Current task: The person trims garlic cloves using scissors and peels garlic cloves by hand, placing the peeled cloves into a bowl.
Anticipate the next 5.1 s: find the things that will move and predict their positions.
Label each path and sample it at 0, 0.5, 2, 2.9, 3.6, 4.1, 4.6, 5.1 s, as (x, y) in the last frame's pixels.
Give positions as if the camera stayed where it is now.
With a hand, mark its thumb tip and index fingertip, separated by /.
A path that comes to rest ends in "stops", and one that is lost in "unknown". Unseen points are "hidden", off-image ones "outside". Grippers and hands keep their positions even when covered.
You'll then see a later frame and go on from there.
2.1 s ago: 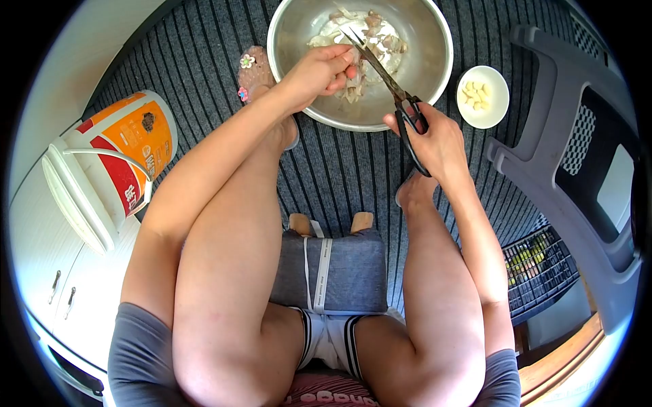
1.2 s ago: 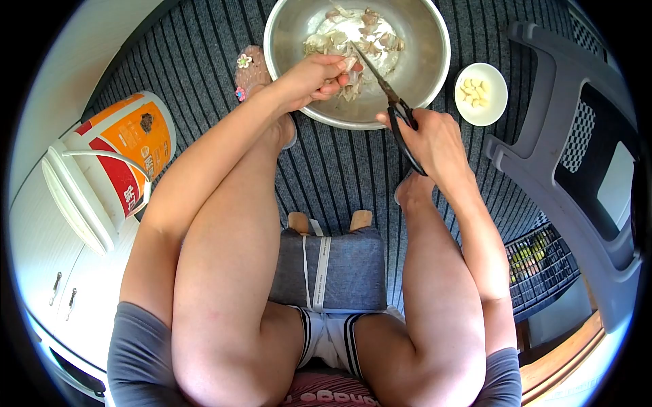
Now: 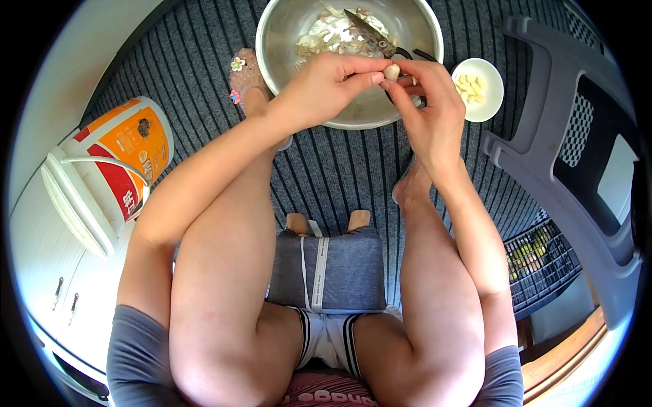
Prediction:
plump garlic clove: (391, 72) (390, 79) (386, 72) (385, 77) (393, 75) (390, 75) (379, 76) (379, 81)
left hand: (382, 79)/(391, 66) (383, 78)/(386, 69) (376, 73)/(374, 61) (377, 74)/(372, 73) (373, 67)/(373, 67) (350, 66)/(349, 66) (369, 75)/(368, 68) (368, 82)/(370, 74)
right hand: (389, 85)/(395, 65) (393, 90)/(395, 74) (384, 84)/(384, 60) (385, 89)/(381, 65) (387, 80)/(386, 66) (384, 84)/(383, 63) (379, 84)/(380, 66) (380, 89)/(382, 76)

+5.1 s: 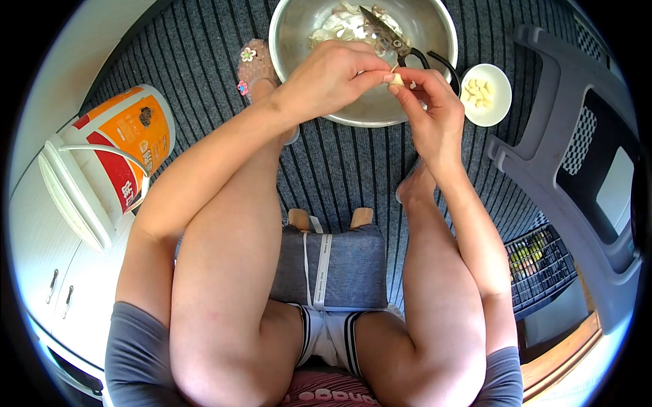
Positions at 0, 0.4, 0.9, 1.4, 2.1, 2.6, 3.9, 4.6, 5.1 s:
plump garlic clove: (395, 79) (397, 83) (421, 72) (407, 78) (409, 79) (408, 84) hidden hidden hidden
slender garlic clove: hidden hidden hidden hidden hidden hidden (362, 69) (389, 79) (404, 81)
left hand: (385, 79)/(386, 72) (387, 81)/(388, 74) (377, 70)/(374, 71) (393, 79)/(391, 71) (395, 80)/(391, 71) (396, 79)/(393, 70) (362, 59)/(363, 66) (376, 71)/(381, 71) (396, 86)/(396, 82)
right hand: (396, 88)/(398, 75) (400, 92)/(401, 78) (417, 79)/(422, 63) (401, 85)/(410, 74) (403, 85)/(411, 76) (403, 91)/(413, 83) (389, 92)/(388, 85) (384, 90)/(389, 75) (404, 93)/(406, 72)

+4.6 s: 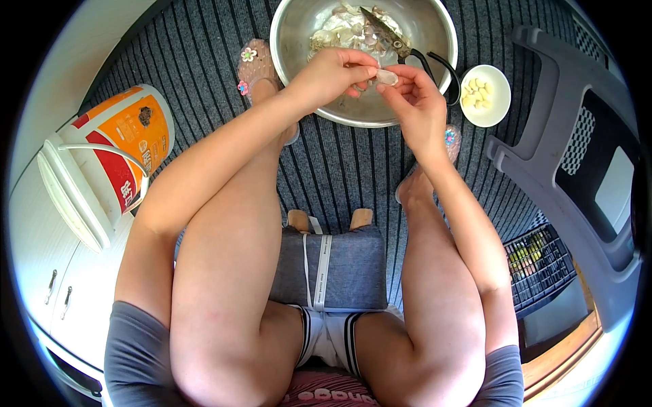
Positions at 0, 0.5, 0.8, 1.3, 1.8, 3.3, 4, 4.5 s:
slender garlic clove: (386, 77) (401, 79) (394, 85) (386, 91) (399, 85) (397, 91) (401, 85) (398, 79)
left hand: (373, 70)/(378, 69) (393, 84)/(393, 80) (383, 88)/(384, 88) (380, 88)/(376, 93) (374, 77)/(366, 77) (391, 83)/(392, 93) (395, 77)/(394, 85) (392, 83)/(390, 85)
right hand: (381, 88)/(386, 73) (401, 90)/(403, 70) (400, 97)/(396, 77) (389, 99)/(391, 82) (399, 90)/(400, 80) (409, 92)/(403, 76) (408, 85)/(402, 73) (402, 85)/(398, 74)

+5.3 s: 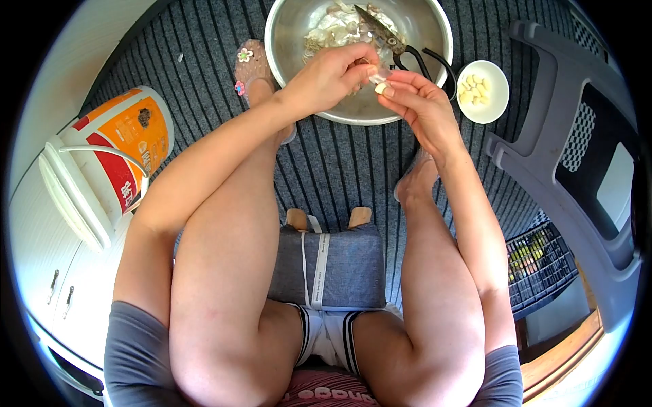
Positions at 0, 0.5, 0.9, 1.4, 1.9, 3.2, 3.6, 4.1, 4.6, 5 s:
black-handled scissors: (400, 48) (400, 48) (400, 48) (400, 48) (400, 48) (396, 89) (397, 95) (410, 67) (404, 58) (404, 58)
slender garlic clove: (381, 88) (387, 78) (400, 83) (412, 76) (376, 60) (360, 42) (364, 45) (374, 50) (403, 88) hidden
left hand: (374, 73)/(376, 69) (378, 69)/(379, 74) (368, 58)/(368, 60) (364, 72)/(370, 64) (376, 61)/(375, 64) (352, 38)/(359, 41) (357, 43)/(362, 47) (361, 49)/(374, 52) (404, 85)/(405, 88) (345, 48)/(354, 44)
right hand: (392, 86)/(387, 74) (392, 82)/(398, 68) (397, 91)/(400, 69) (419, 78)/(404, 63) (402, 84)/(408, 61) (384, 111)/(412, 123) (388, 113)/(409, 135) (411, 95)/(432, 89) (408, 99)/(405, 75) (482, 92)/(479, 79)

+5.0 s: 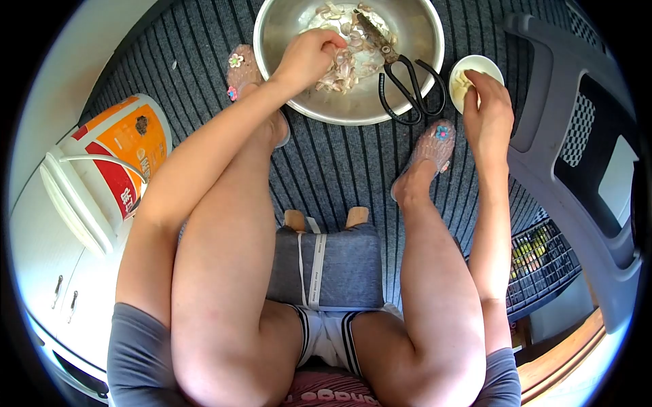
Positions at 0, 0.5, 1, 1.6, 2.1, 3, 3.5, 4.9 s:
small garlic clove: hidden hidden (376, 61) (370, 64) (372, 70) (369, 73) (374, 64) (378, 71)
left hand: (334, 49)/(342, 44) (349, 66)/(354, 56) (369, 63)/(369, 60) (358, 63)/(358, 59) (362, 66)/(364, 59) (360, 65)/(358, 64) (363, 62)/(364, 62) (352, 63)/(354, 58)
right hand: (474, 87)/(471, 74) (399, 93)/(395, 82) (375, 69)/(380, 58) (372, 74)/(372, 58) (372, 80)/(372, 65) (372, 84)/(369, 70) (373, 73)/(372, 63) (381, 78)/(382, 66)

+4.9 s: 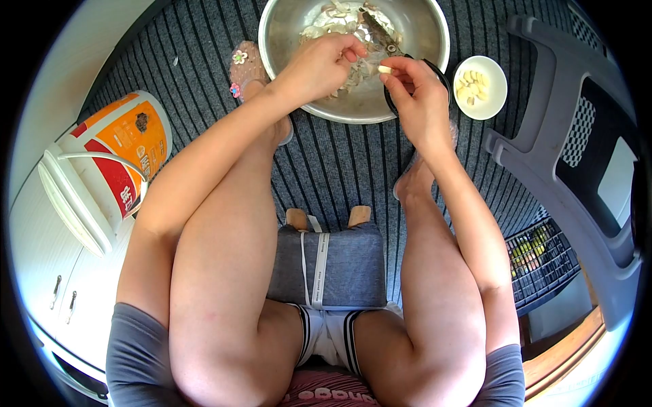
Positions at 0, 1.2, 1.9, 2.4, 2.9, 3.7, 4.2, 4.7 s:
black-handled scissors: (396, 54) (407, 78) (396, 94) (402, 66) (397, 56) stops
small garlic clove: (384, 69) (347, 36) (362, 47) (370, 48) (413, 82) hidden hidden hidden
left hand: (358, 61)/(360, 55) (335, 32)/(343, 35) (355, 41)/(358, 47) (362, 47)/(365, 46) (400, 84)/(402, 89) (312, 44)/(334, 26) (347, 75)/(354, 58) (352, 51)/(352, 50)
right hand: (387, 77)/(388, 64) (384, 110)/(419, 101) (385, 111)/(410, 129) (402, 97)/(422, 93) (418, 91)/(418, 76) (390, 92)/(386, 77) (363, 69)/(369, 60) (359, 49)/(361, 41)

